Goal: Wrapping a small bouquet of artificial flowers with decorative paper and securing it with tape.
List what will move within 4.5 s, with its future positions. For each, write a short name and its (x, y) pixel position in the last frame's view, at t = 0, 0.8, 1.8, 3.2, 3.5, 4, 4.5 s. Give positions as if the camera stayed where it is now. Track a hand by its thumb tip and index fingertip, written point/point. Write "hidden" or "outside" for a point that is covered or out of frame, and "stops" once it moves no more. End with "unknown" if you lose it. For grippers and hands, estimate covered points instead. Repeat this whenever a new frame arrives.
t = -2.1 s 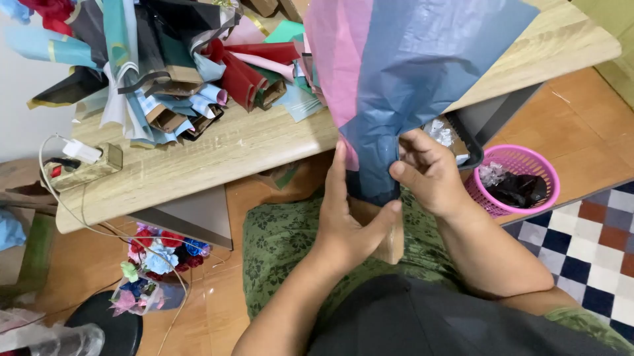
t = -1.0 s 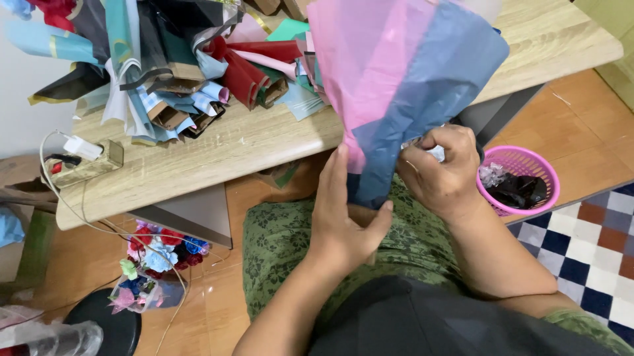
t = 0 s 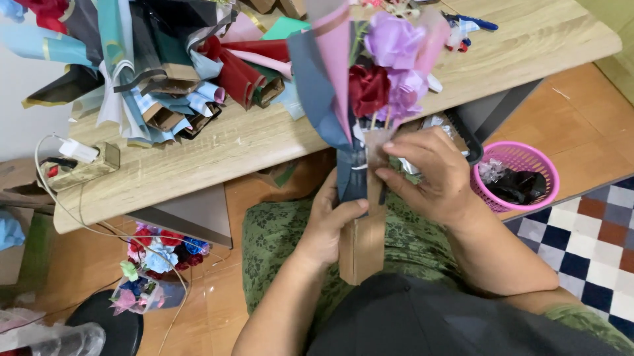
artificial rose bouquet with cardboard base: (371, 124) (284, 127) (290, 157) (276, 156) (278, 154) (274, 154) (268, 153)
blue wrapping paper sheet: (327, 104) (210, 153) hidden hidden hidden hidden (174, 152)
pink wrapping paper sheet: (337, 64) (210, 125) hidden hidden hidden hidden (159, 119)
blue utility knife: hidden (425, 38) (381, 200) (375, 207) (378, 207) (377, 208) (376, 198)
left hand: (370, 201)/(363, 169) (306, 182)/(294, 153) (284, 195)/(336, 195) (289, 192)/(298, 168) (297, 193)/(301, 169) (284, 196)/(281, 158) (282, 197)/(272, 157)
right hand: (378, 165)/(384, 142) (428, 63)/(430, 42) (393, 218)/(387, 192) (393, 224)/(383, 205) (392, 223)/(383, 202) (391, 224)/(384, 207) (396, 211)/(386, 198)

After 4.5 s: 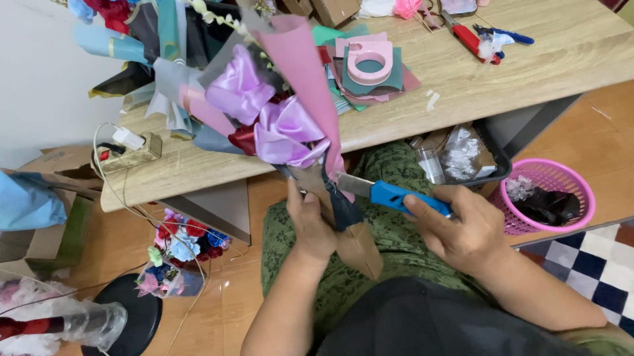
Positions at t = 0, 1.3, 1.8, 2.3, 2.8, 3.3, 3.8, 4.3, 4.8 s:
artificial rose bouquet with cardboard base: (299, 148) (310, 151) (310, 153) (312, 154) (307, 151) (337, 159) (326, 150) (338, 148) (351, 150)
blue wrapping paper sheet: (216, 141) hidden (245, 130) (234, 138) (219, 149) (280, 135) (262, 129) (266, 132) (253, 166)
pink wrapping paper sheet: (206, 111) hidden (243, 101) (238, 103) (216, 121) (285, 103) (264, 104) (272, 110) (271, 142)
blue utility knife: (400, 198) (407, 203) (402, 198) (402, 200) (397, 203) (562, 108) (441, 79) (431, 74) (431, 74)
left hand: (310, 190)/(303, 153) (313, 194)/(319, 161) (314, 192)/(314, 157) (315, 193)/(312, 150) (319, 197)/(307, 156) (332, 198)/(339, 177) (322, 189)/(328, 163) (336, 192)/(336, 159) (367, 203)/(345, 182)
right hand: (419, 212)/(410, 198) (421, 219)/(410, 200) (416, 219)/(407, 197) (415, 216)/(407, 199) (406, 218)/(399, 200) (540, 143)/(578, 114) (445, 94)/(452, 76) (392, 173)/(388, 159) (381, 185)/(385, 183)

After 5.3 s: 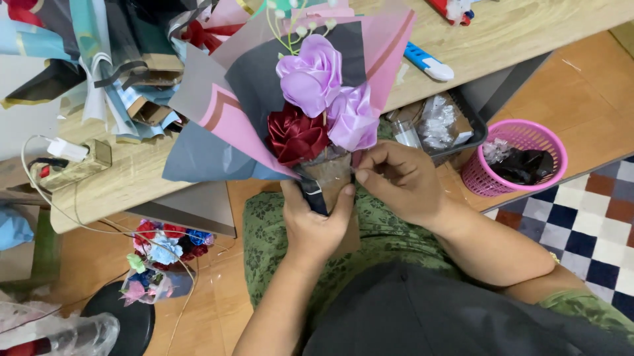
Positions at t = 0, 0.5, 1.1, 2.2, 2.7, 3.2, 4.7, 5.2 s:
artificial rose bouquet with cardboard base: (315, 133) (319, 138) (354, 133) (257, 117) (242, 90) (238, 120) stops
blue wrapping paper sheet: (213, 161) (249, 183) (334, 113) (468, 151) (460, 145) (447, 148) (377, 184) (382, 192)
pink wrapping paper sheet: (236, 129) (257, 133) (334, 53) (449, 249) (443, 224) (431, 225) (367, 166) (398, 201)
clear tape strip: (347, 170) (343, 197) (378, 169) (526, 113) (519, 112) (502, 116) (376, 194) (390, 184)
left hand: (348, 194)/(302, 168) (348, 183)/(327, 197) (344, 201)/(334, 153) (261, 176)/(279, 163) (216, 136)/(206, 89) (222, 149)/(206, 106) (352, 172)/(358, 183) (379, 189)/(371, 182)
right hand: (359, 173)/(359, 174) (359, 200)/(354, 204) (401, 166)/(399, 168) (552, 96)/(543, 105) (543, 92)/(538, 97) (523, 94)/(519, 107) (419, 200)/(407, 146) (393, 175)/(385, 173)

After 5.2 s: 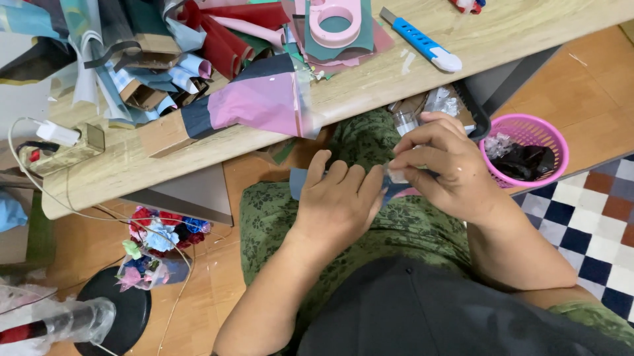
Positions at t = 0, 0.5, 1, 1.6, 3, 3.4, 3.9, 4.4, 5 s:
blue wrapping paper sheet: (388, 184) (384, 197) (385, 184) (385, 165) (378, 211) (381, 216) (380, 211) (410, 212) (394, 211)
pink wrapping paper sheet: (404, 193) (410, 206) (390, 205) hidden (400, 175) (407, 179) (402, 218) (371, 218) (364, 186)
clear tape strip: (396, 175) (402, 179) (414, 157) (380, 153) (347, 156) (353, 166) (352, 173) (369, 156) (368, 145)
left hand: (385, 181)/(377, 173) (361, 175)/(370, 174) (362, 181)/(362, 170) (363, 168)/(363, 170) (360, 163)/(358, 163) (367, 173)/(367, 181) (359, 170)/(359, 183) (329, 163)/(329, 162) (366, 181)/(335, 134)
right hand: (400, 166)/(392, 164) (411, 179)/(409, 182) (405, 168)/(406, 146) (378, 162)/(392, 158) (379, 172)/(386, 178) (370, 193)/(384, 164) (373, 172)/(375, 168) (402, 147)/(406, 145) (394, 155)/(404, 144)

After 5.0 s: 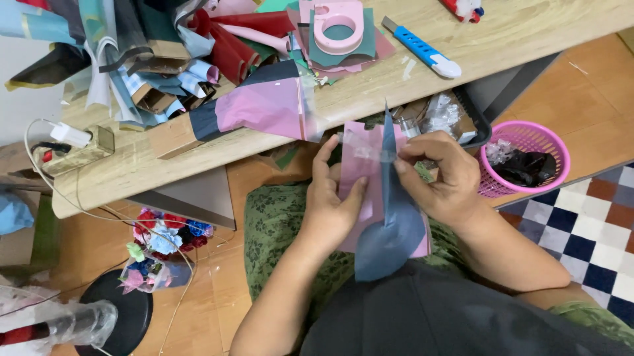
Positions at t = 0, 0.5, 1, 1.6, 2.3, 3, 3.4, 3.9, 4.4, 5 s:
blue wrapping paper sheet: (394, 213) (424, 194) (398, 179) (382, 160) (363, 163) (355, 223) (356, 241) (362, 235) (363, 230) (369, 206)
pink wrapping paper sheet: (365, 188) (376, 189) (354, 152) (375, 128) (362, 125) (375, 182) (371, 185) (349, 205) (340, 187) (391, 217)
clear tape strip: (369, 148) (393, 143) (386, 147) (376, 155) (365, 165) (377, 195) (378, 208) (367, 201) (408, 200) (404, 182)
left hand: (366, 183)/(337, 138) (359, 182)/(341, 146) (394, 195)/(337, 139) (353, 192)/(338, 138) (333, 187)/(349, 140) (355, 186)/(372, 158) (374, 200)/(368, 204) (333, 184)/(330, 192) (280, 168)/(290, 137) (348, 214)/(348, 170)
right hand: (394, 158)/(403, 147) (425, 138)/(429, 135) (409, 147)/(413, 143) (384, 180)/(390, 169) (367, 194)/(383, 178) (381, 198)/(382, 190) (383, 209)/(385, 205) (389, 212)/(391, 211) (412, 194)/(410, 187) (405, 180)/(408, 174)

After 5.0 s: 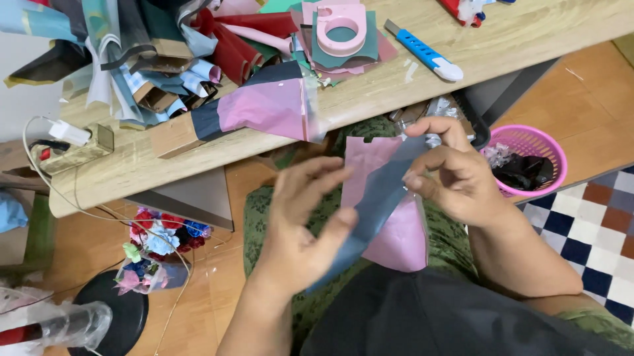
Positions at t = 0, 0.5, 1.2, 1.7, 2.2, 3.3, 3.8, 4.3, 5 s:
blue wrapping paper sheet: (374, 206) (385, 201) (347, 200) (273, 194) (317, 197) stops
pink wrapping paper sheet: (394, 218) (410, 221) (396, 184) (444, 154) (476, 207) (432, 172) (446, 170) (445, 188) (387, 166)
clear tape strip: (407, 183) (402, 193) (446, 152) (552, 112) (511, 137) (470, 148) (487, 134) (597, 52) outside
left hand: (353, 214)/(353, 169) (381, 198)/(383, 187) (320, 180)/(316, 203) (242, 182)/(252, 179) (321, 196)/(346, 189) (426, 210)/(420, 209) (418, 221)/(426, 210) (403, 229)/(409, 230) (358, 197)/(373, 187)
right hand: (409, 180)/(411, 175) (399, 187)/(398, 180) (468, 144)/(472, 144) (631, 82)/(615, 77) (552, 83)/(535, 83) (522, 96)/(519, 101) (528, 94)/(523, 105) (589, 61)/(567, 62) outside

